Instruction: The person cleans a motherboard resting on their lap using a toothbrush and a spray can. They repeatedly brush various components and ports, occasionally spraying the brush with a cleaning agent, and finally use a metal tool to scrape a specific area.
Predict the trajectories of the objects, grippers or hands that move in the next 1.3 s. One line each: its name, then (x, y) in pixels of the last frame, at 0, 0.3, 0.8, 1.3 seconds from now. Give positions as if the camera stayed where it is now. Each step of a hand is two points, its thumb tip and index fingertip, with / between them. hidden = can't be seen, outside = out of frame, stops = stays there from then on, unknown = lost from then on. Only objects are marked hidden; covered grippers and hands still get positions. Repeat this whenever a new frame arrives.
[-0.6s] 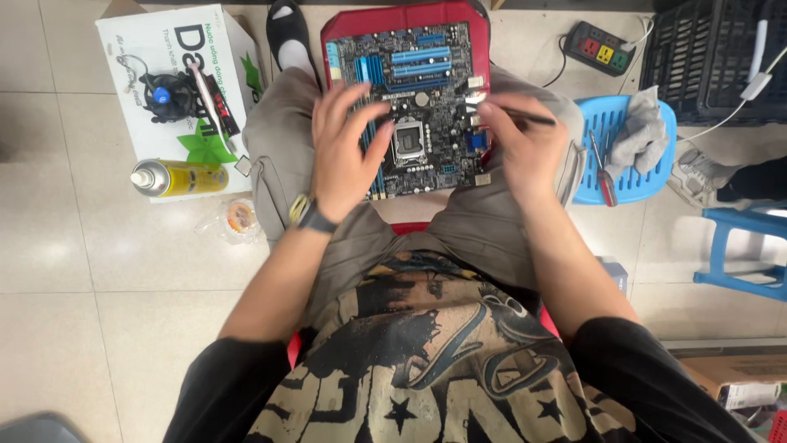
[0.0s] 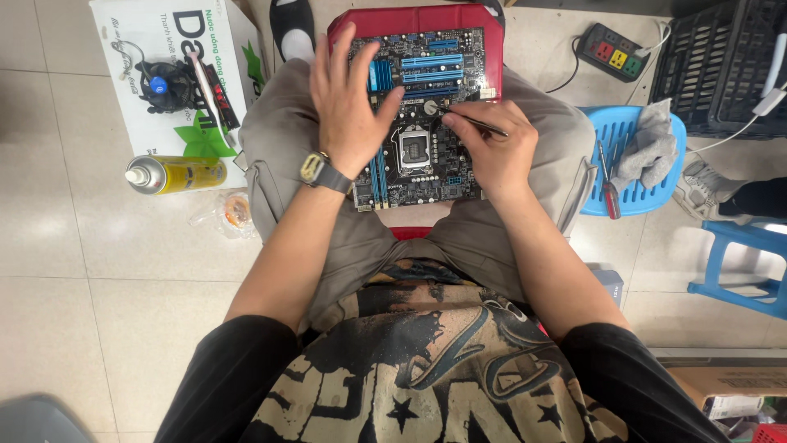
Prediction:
thin metal tool (tweezers): (473, 121) (477, 126) (450, 142) (445, 143)
left hand: (400, 86)/(377, 45) (390, 98)/(338, 72) (366, 146)/(321, 120) (369, 142)/(333, 116)
right hand: (448, 116)/(454, 108) (453, 117)/(460, 113) (419, 134)/(426, 124) (415, 137)/(420, 129)

